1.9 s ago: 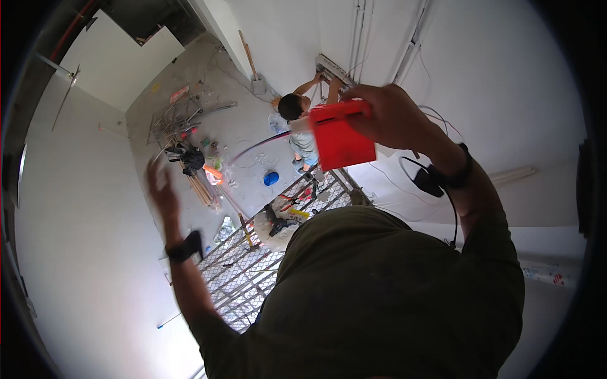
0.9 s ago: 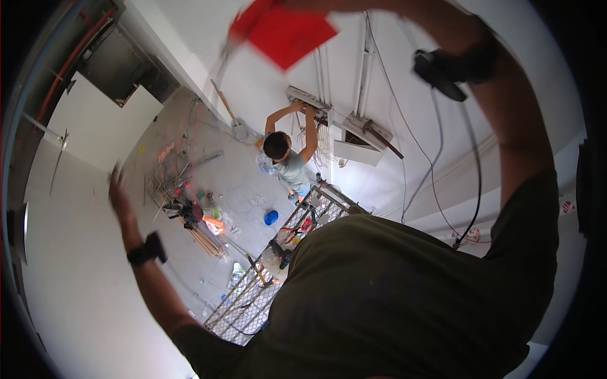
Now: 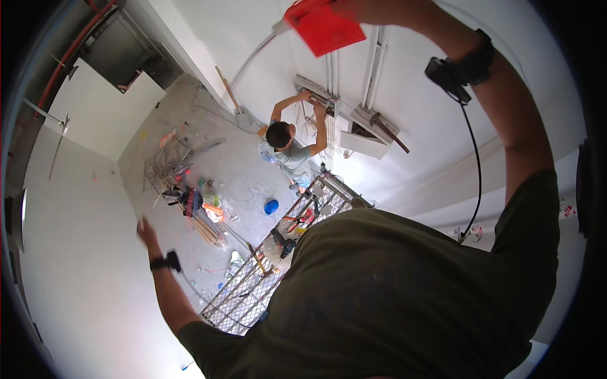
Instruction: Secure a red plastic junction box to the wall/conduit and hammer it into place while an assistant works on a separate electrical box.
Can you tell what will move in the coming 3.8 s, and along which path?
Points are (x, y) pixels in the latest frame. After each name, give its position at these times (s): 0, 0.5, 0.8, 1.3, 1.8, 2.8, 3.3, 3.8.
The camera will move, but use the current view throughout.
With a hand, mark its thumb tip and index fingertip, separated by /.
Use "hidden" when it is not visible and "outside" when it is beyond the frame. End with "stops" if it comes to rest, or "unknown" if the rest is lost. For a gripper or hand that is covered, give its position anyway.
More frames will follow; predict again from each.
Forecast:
red plastic junction box: (325, 26) (333, 83) (372, 56) (360, 113) (433, 28) (414, 46) (415, 61) (422, 60)
red and blue wires: (245, 66) (266, 138) (270, 120) (371, 51) (378, 67) (415, 17) stops
left hand: (152, 207)/(148, 207) (241, 175)/(241, 182) (202, 214)/(200, 213) (342, 123)/(340, 116) (362, 90)/(362, 85) (420, 34)/(410, 31) (411, 55)/(406, 54) (418, 56)/(414, 52)
right hand: (350, 10)/outside (346, 62)/(328, 51) (377, 40)/(363, 30) (355, 99)/(352, 99) (431, 13)/(427, 10) unknown

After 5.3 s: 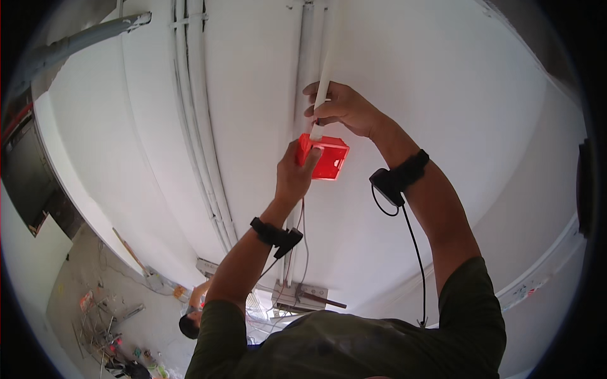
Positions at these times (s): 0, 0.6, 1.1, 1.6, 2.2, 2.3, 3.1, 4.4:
red plastic junction box: (324, 157) (341, 145) (336, 145) (339, 143) (341, 144) (342, 144) (347, 141) (343, 137)
white plastic conduit pipe: (328, 66) (339, 53) (333, 62) (334, 61) (337, 65) (337, 66) (343, 68) (339, 76)
left hand: (315, 150)/(309, 148) (333, 135)/(318, 133) (326, 129)/(313, 139) (328, 129)/(317, 144) (331, 130)/(319, 144) (331, 130)/(318, 144) (333, 127)/(323, 140) (349, 159)/(325, 117)
right hand: (313, 102)/(311, 94) (334, 86)/(335, 95) (331, 87)/(334, 95) (332, 87)/(335, 95) (333, 89)/(335, 94) (334, 89)/(335, 94) (337, 91)/(335, 95) (352, 141)/(349, 119)

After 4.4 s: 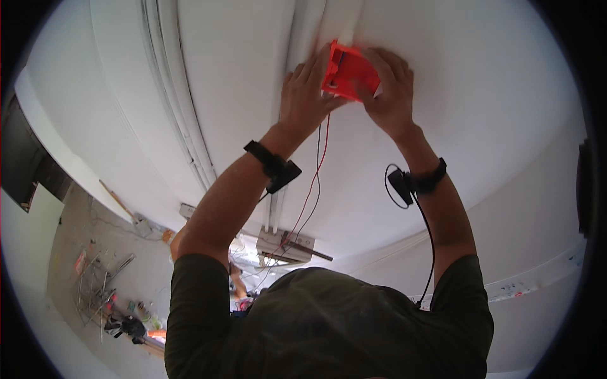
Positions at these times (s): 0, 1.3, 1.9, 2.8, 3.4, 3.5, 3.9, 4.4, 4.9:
left hand: (355, 101)/(328, 45) (332, 104)/(319, 69) (339, 97)/(335, 45) (340, 87)/(335, 37) (287, 148)/(266, 116) (252, 215)/(239, 199) outside (263, 368)/(263, 368) outside
right hand: (362, 79)/(362, 50) (366, 74)/(354, 47) (367, 83)/(370, 61) (359, 75)/(376, 55) (381, 66)/(399, 36) (390, 87)/(398, 69) (362, 300)/(360, 298) (338, 278)/(338, 277) (352, 286)/(353, 285)

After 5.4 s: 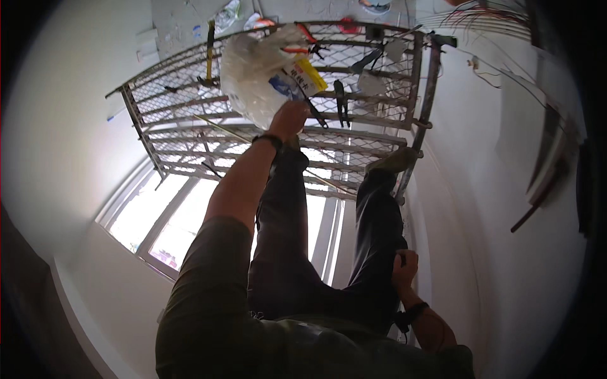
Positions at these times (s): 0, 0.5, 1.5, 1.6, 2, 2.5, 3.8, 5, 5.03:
left hand: (295, 114)/(294, 111) (300, 92)/(295, 86) (309, 163)/(314, 159) (307, 163)/(312, 159) (309, 153)/(315, 150) (305, 216)/(306, 211) (287, 190)/(288, 188) outside/(292, 363) outside/(287, 376)
right hand: (397, 254)/(398, 251) (383, 266)/(385, 262) (316, 164)/(315, 162) (316, 164)/(314, 163) (319, 160)/(320, 161) (312, 217)/(311, 220) (451, 181)/(448, 183) outside/(422, 375) outside

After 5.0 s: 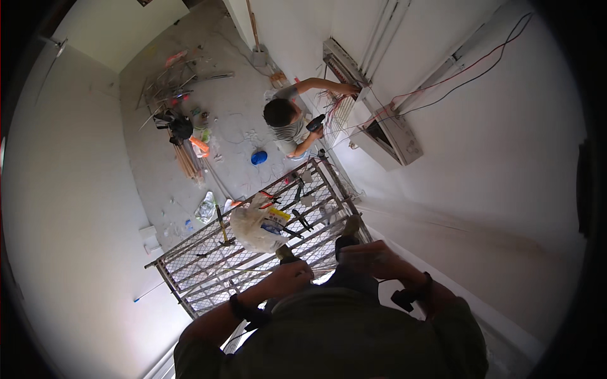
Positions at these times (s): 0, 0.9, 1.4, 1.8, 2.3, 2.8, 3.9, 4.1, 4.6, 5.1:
dark claw hammer: hidden (309, 312) (310, 326) (317, 325) (326, 333) (321, 336) (331, 333) (332, 330) (334, 347) (352, 348)
small cable clip with nail: hidden (273, 292) (282, 290) (282, 294) (282, 300) (291, 307) (292, 332) (293, 334) (297, 337) (300, 329)
left hand: (309, 276)/(309, 276) (276, 300)/(275, 289) (283, 295)/(284, 284) (290, 300)/(288, 288) (289, 306)/(286, 294) (292, 312)/(293, 301) (297, 342)/(299, 331) (304, 345)/(305, 332) (304, 347)/(305, 335) (260, 336)/(249, 331)
right hand: (354, 267)/(345, 251) (309, 327)/(282, 299) (300, 333)/(280, 308) (306, 334)/(286, 311) (311, 344)/(295, 324) (307, 344)/(292, 323) (327, 353)/(302, 337) (325, 353)/(302, 333) (331, 362)/(306, 351) (341, 359)/(317, 348)

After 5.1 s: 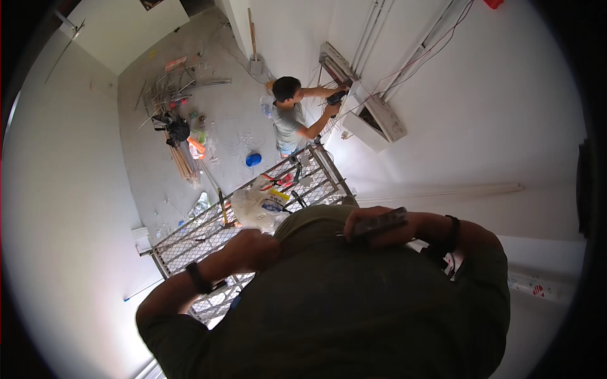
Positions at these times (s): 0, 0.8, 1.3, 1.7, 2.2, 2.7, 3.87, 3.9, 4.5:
dark claw hammer: (379, 223) (381, 210) (406, 187) (413, 172) (413, 181) (394, 212) (457, 141) (459, 139) (471, 150)
small cable clip with nail: (325, 225) (329, 211) (370, 171) (391, 169) (392, 176) hidden hidden hidden hidden
left hand: (280, 254)/(269, 249) (341, 219)/(344, 213) (374, 177)/(371, 175) (395, 174)/(391, 174) (396, 183)/(392, 183) (366, 129)/(364, 129) (440, 135)/(442, 134) (442, 133)/(444, 131) (466, 4)/(468, 2)
right hand: (370, 242)/(346, 230) (371, 231)/(351, 213) (394, 191)/(396, 194) (404, 175)/(402, 175) (403, 187)/(403, 183) (383, 211)/(386, 211) (442, 138)/(445, 139) (444, 136)/(448, 137) (459, 143)/(463, 147)

